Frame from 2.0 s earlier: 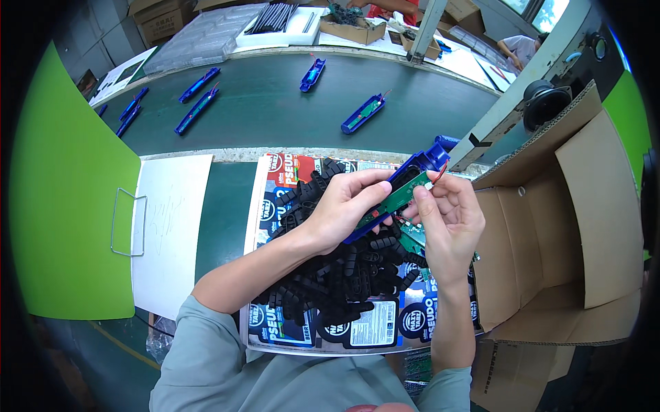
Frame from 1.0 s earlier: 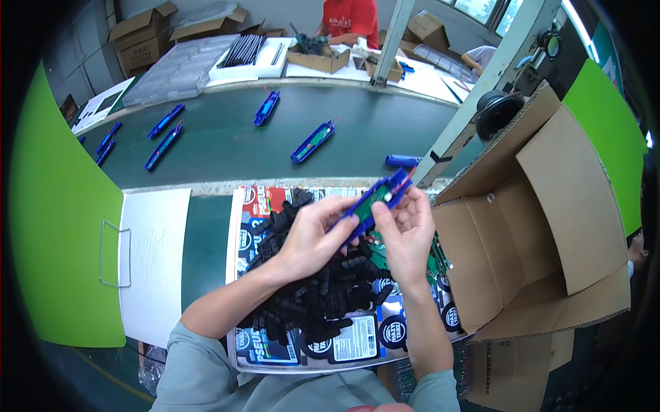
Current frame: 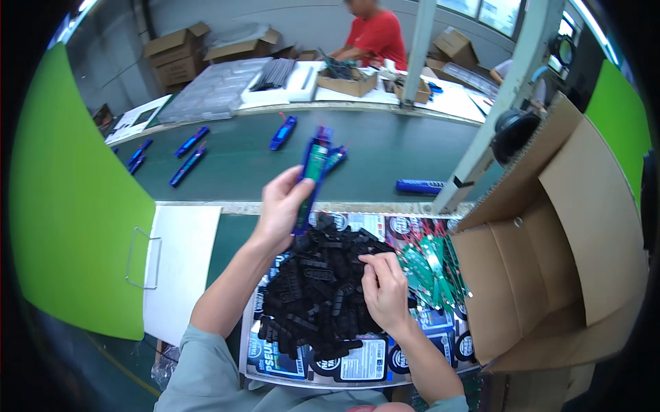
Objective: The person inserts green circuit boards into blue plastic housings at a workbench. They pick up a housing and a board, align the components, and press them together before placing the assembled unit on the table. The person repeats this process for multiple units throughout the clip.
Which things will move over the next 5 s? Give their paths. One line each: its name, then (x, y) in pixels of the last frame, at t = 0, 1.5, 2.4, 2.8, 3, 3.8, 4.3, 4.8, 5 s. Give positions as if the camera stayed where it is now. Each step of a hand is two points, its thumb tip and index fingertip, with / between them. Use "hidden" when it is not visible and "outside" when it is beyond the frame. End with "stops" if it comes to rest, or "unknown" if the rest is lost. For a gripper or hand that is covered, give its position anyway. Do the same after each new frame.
blue plastic housing: (312, 177) (453, 167) (432, 168) stops
green circuit board: (315, 168) hidden (432, 168) stops
blue plastic housing: (421, 186) (421, 186) (393, 172) (356, 221) (353, 224) (368, 255) (354, 226) (352, 222) (354, 228)
black rubber button strip: hidden hidden (364, 262) (384, 250) (389, 250) (380, 265) (360, 222) (364, 223) (369, 230)
left hand: (312, 182)/(314, 167) (448, 170)/(446, 168) (380, 184)/(377, 171) (344, 229)/(353, 215) (344, 240)/(356, 218) (358, 265)/(365, 250) (345, 236)/(351, 219) (347, 235)/(352, 221) (353, 240)/(360, 229)
right hand: (367, 269)/(364, 260) (347, 302)/(350, 284) (362, 268)/(369, 259) (393, 253)/(397, 241) (398, 252)/(403, 240) (391, 255)/(429, 230) (450, 241)/(454, 239) (433, 256)/(438, 248) (451, 248)/(451, 240)

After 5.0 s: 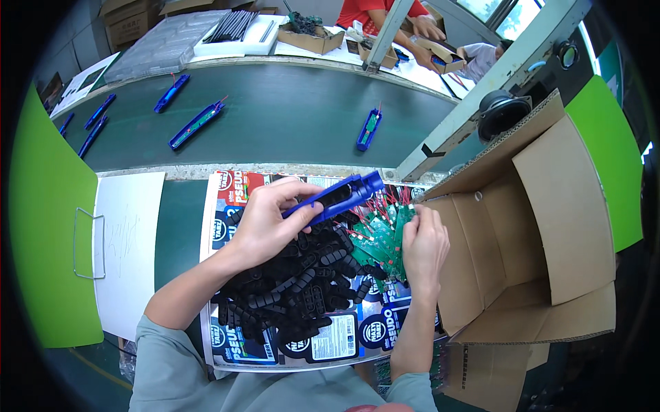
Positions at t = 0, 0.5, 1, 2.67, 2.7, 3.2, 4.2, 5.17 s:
blue plastic housing: (332, 199) (338, 202) (346, 207) (355, 226) (355, 226) (353, 227) (326, 139) (415, 135)
black rubber button strip: (334, 197) (340, 198) (349, 195) hidden hidden hidden hidden hidden
green circuit board: (402, 229) (399, 232) (363, 241) (357, 228) (357, 227) (355, 227) (332, 137) (417, 131)
left hand: (316, 208)/(323, 195) (323, 212)/(328, 202) (326, 205)/(342, 194) (340, 241)/(354, 224) (340, 243)/(353, 225) (339, 240)/(352, 224) (312, 146)/(316, 133) (406, 137)/(408, 133)
right hand: (417, 217)/(417, 209) (414, 216)/(416, 205) (397, 227)/(406, 211) (368, 223)/(398, 204) (369, 221)/(400, 202) (365, 221)/(377, 206) (310, 255)/(313, 248) (306, 268)/(312, 257)

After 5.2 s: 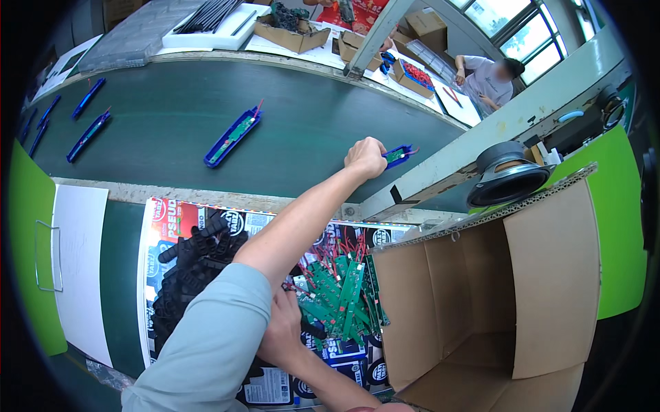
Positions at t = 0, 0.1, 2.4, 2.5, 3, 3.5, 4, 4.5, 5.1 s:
blue plastic housing: (392, 158) (397, 158) hidden (359, 155) stops
green circuit board: (393, 157) (401, 153) hidden hidden (352, 170) stops
right hand: (238, 317)/(245, 306) (236, 322)/(243, 308) (251, 289)/(263, 292) (259, 292)/(270, 295) (207, 381)/(201, 346) (246, 365)/(218, 337) (269, 370)/(282, 337) (317, 335)/(312, 320) (265, 320)/(261, 305)

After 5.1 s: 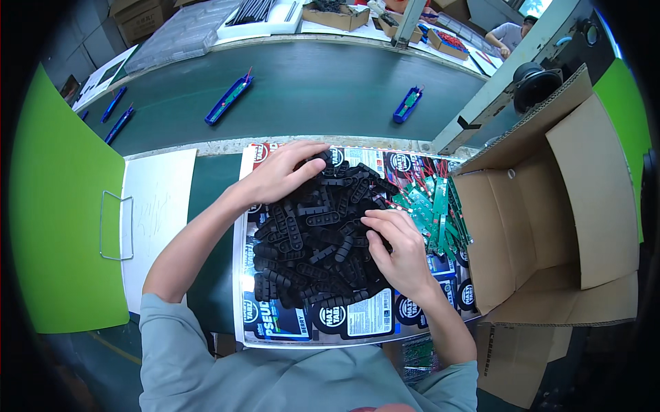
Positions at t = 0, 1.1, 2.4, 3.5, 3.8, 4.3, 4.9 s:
left hand: (319, 166)/(323, 147) (272, 151)/(276, 143) (279, 156)/(279, 145) (261, 142)/(268, 140) (269, 144)/(273, 139) (269, 148)/(273, 143) (249, 141)/(257, 137)
right hand: (372, 237)/(369, 220) (432, 333)/(428, 313) (439, 329)/(432, 311) (391, 334)/(392, 326) (391, 334)/(392, 324) (373, 342)/(370, 337) (380, 343)/(390, 334)

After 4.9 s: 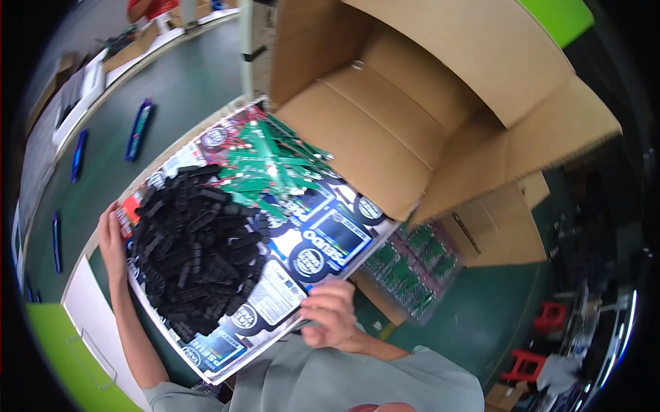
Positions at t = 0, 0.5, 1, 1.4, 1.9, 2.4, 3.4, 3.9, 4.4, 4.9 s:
left hand: (110, 214)/(116, 204) (109, 210)/(116, 202) (100, 212)/(109, 201) (95, 210)/(101, 201) (99, 209)/(103, 198) (110, 207)/(108, 195) (116, 210)/(115, 201) (120, 214)/(118, 208) (121, 214)/(120, 205) (159, 275)/(138, 222)
right hand: (307, 316)/(310, 303) (405, 221)/(411, 206) (402, 225)/(391, 215) (389, 222)/(384, 213) (391, 222)/(396, 213) (390, 237)/(399, 215) (336, 305)/(329, 266) (322, 292)/(318, 262) (312, 265)/(312, 250) (246, 287)/(221, 252)

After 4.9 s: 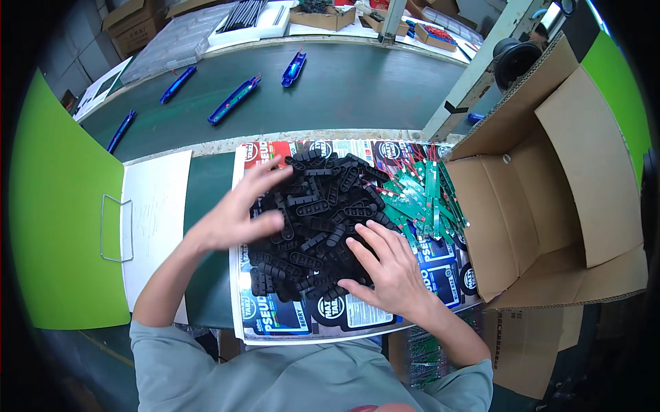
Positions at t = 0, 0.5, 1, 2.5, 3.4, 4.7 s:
left hand: (282, 225)/(286, 169) (307, 245)/(305, 189) (304, 283)/(297, 213) (265, 297)/(274, 259) (286, 296)/(288, 261) (421, 106)/(423, 103)
right hand: (346, 282)/(351, 243) (355, 250)/(359, 221) (363, 225)/(366, 211) (332, 297)/(332, 277) (353, 260)/(347, 247) (337, 247)/(343, 228)

